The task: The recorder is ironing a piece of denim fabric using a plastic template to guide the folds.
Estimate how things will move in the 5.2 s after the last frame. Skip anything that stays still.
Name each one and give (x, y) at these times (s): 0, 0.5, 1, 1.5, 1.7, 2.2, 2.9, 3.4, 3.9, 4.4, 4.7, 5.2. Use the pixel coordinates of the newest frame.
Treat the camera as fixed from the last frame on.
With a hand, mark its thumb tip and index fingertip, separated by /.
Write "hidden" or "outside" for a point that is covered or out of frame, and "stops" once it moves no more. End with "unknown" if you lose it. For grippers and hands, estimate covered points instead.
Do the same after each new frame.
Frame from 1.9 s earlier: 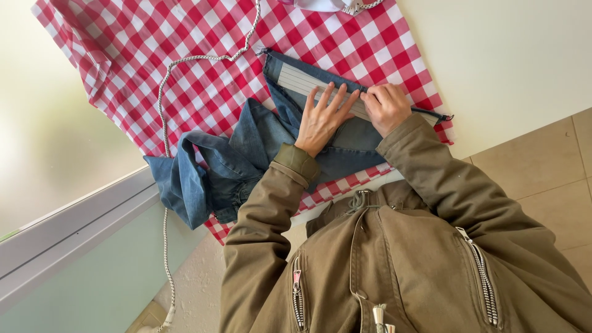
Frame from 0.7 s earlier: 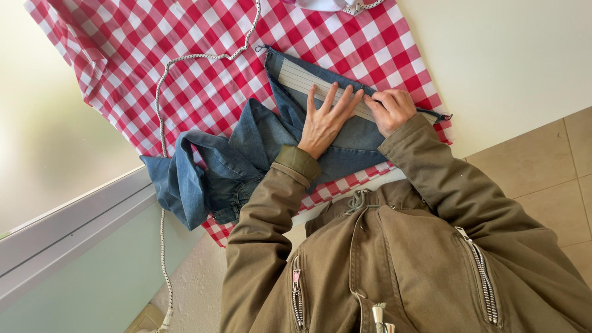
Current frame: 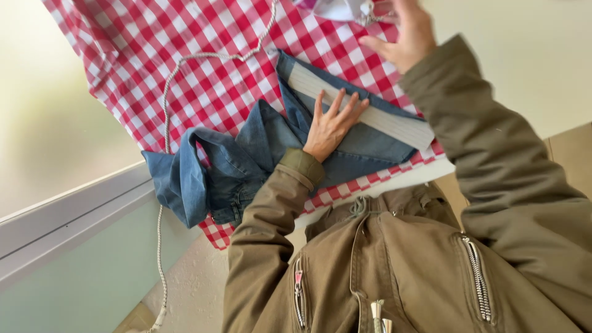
white and purple steam iron: (338, 8) (379, 9) (406, 101) (392, 96) (390, 95) (387, 94) (370, 90) (364, 87) (355, 84) (344, 80) stops
blue denim jeans: (272, 145) (272, 145) (272, 145) (272, 145) (272, 145) (255, 152) stops
left hand: (354, 121)/(367, 100) (357, 122)/(366, 102) (358, 124)/(358, 103) (358, 122)/(342, 112) (333, 105)/(327, 95) (301, 54)/(294, 72) (296, 61)/(290, 71) (301, 64)/(294, 71) (296, 65)/(290, 69) (289, 63)/(286, 65) stops
right hand: (365, 44)/(380, 2) (382, 24)/outside (399, 107)/(410, 83) (385, 101)/(394, 79) (384, 100)/(393, 78) (382, 100)/(390, 76) (364, 94)/(377, 71) (356, 92)/(370, 68) (345, 88)/(361, 66) (334, 85)/(351, 62) (329, 86)/(345, 64) (343, 93)/(358, 64)

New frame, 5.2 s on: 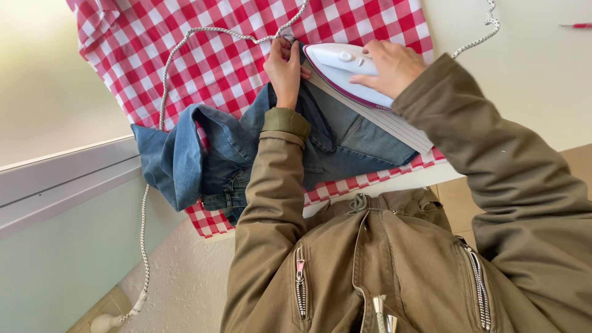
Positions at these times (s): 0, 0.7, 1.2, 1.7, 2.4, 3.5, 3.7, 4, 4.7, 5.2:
blue denim jeans: (250, 137) (276, 134) (287, 139) (286, 139) (282, 140) (281, 141) (281, 140) (279, 140) (277, 141) (280, 136)
left hand: (298, 42)/(294, 46) (344, 115)/(347, 106) (393, 148)/(407, 133) (395, 145)/(411, 128) (394, 153)/(413, 137) (402, 157)/(417, 144) (405, 154)/(417, 144) (403, 152)/(416, 145) (402, 154)/(414, 146) (396, 155)/(411, 147)
right hand: (352, 82)/(370, 54) (422, 131)/(426, 119) (422, 128)/(419, 121) (433, 134)/(435, 126) (433, 139)/(431, 132) (434, 141)/(433, 139) (434, 142)/(434, 140) (433, 142)/(434, 139) (435, 146)/(433, 141) (418, 105)/(420, 87)

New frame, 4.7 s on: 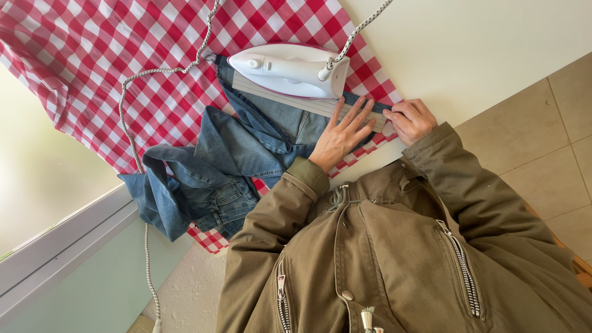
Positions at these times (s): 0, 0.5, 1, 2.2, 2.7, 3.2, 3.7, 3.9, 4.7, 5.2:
white and purple steam iron: (291, 70) (291, 70) (274, 67) outside outside stops
blue denim jeans: (252, 148) (250, 144) (250, 144) (250, 144) (246, 144) (242, 145) (241, 145) (240, 145) (233, 144) (231, 143)
left hand: (360, 133)/(369, 122) (358, 135)/(371, 121) (362, 134)/(372, 121) (297, 117)/(307, 96) (321, 120)/(338, 104) (323, 116)/(335, 103) (331, 123)/(346, 105) (330, 123)/(348, 103) (306, 100)/(317, 83) (321, 114)/(327, 84)
right hand: (393, 115)/(387, 111) (332, 92)/(323, 76) (270, 68)/(254, 42) (396, 1)/outside (371, 100)/(369, 88) (383, 106)/(380, 99) (384, 110)/(376, 105) (385, 111)/(376, 105) (380, 114)/(377, 109) (370, 129)/(379, 107)

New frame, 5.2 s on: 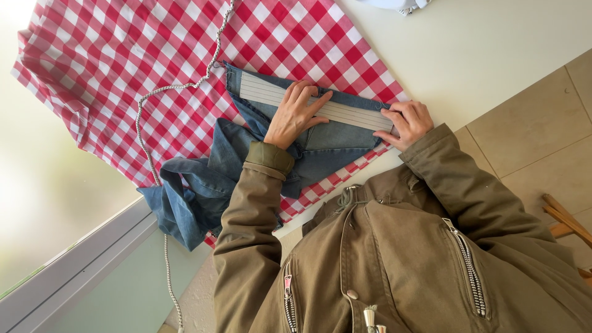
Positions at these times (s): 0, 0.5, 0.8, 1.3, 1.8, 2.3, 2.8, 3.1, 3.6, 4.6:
blue denim jeans: (241, 154) (242, 155) (241, 154) (241, 155) (242, 154) (243, 155) (246, 154) (246, 154) (256, 153) (256, 153)
left hand: (327, 121)/(331, 92) (328, 121)/(328, 94) (327, 120)/(327, 93) (328, 120)/(328, 94) (327, 118)/(339, 98) (320, 118)/(342, 102) (318, 117)/(347, 102) (330, 122)/(349, 102) (343, 126)/(372, 106) (345, 124)/(371, 103)
right hand: (377, 133)/(385, 111) (374, 120)/(378, 107) (352, 105)/(351, 100) (352, 103)/(351, 100) (373, 107)/(374, 104) (396, 116)/(392, 112) (397, 119)/(389, 114) (392, 119)/(389, 117) (403, 127)/(395, 119) (389, 99)/(395, 99)

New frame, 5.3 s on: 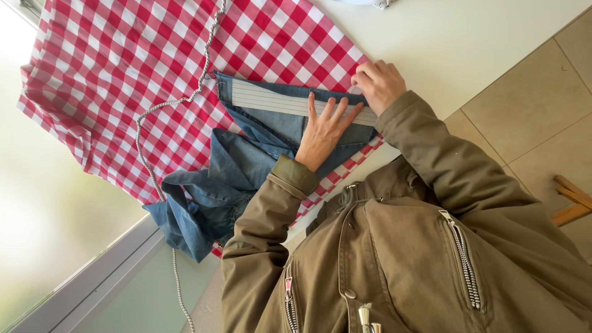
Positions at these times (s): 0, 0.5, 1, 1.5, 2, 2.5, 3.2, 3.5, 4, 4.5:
left hand: (338, 124)/(360, 100) (336, 126)/(360, 102) (339, 123)/(361, 101) (342, 124)/(366, 102) (342, 125)/(360, 100) (342, 124)/(362, 101) (341, 126)/(372, 106) stops
right hand: (361, 84)/(357, 82) (389, 113)/(380, 106) (388, 115)/(382, 110) (383, 112)/(382, 111) (379, 127)/(381, 111) (379, 129)/(381, 111) (384, 128)/(383, 113) (393, 120)/(391, 115) (392, 116)/(388, 108) (399, 121)/(392, 113)

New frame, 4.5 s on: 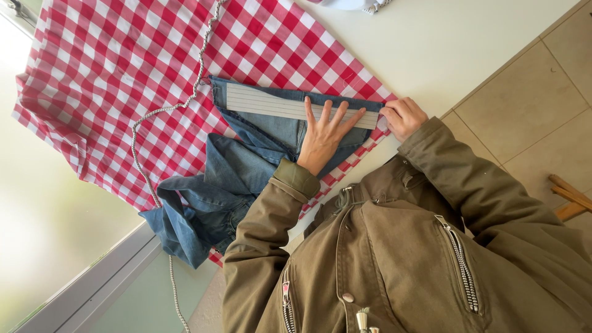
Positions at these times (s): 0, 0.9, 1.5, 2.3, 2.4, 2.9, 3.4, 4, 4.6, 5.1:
white and purple steam iron: (352, 5) (383, 29) (410, 108) (383, 109) (387, 109) (401, 109) (403, 109) (405, 109) (406, 111) (426, 35)
left hand: (335, 126)/(363, 105) (333, 126)/(360, 105) (333, 127)/(343, 104) (316, 111)/(316, 95) (318, 112)/(321, 99) (325, 113)/(332, 104) (330, 110)/(334, 100) (325, 111)/(334, 93) (330, 112)/(337, 98) (337, 92)/(335, 89)
right hand: (392, 119)/(384, 111) (402, 51)/(415, 19) (412, 128)/(422, 109) (382, 126)/(395, 109) (387, 126)/(400, 108) (404, 126)/(417, 111) (403, 126)/(417, 111) (403, 126)/(419, 111) (404, 127)/(419, 112) (439, 63)/(450, 48)

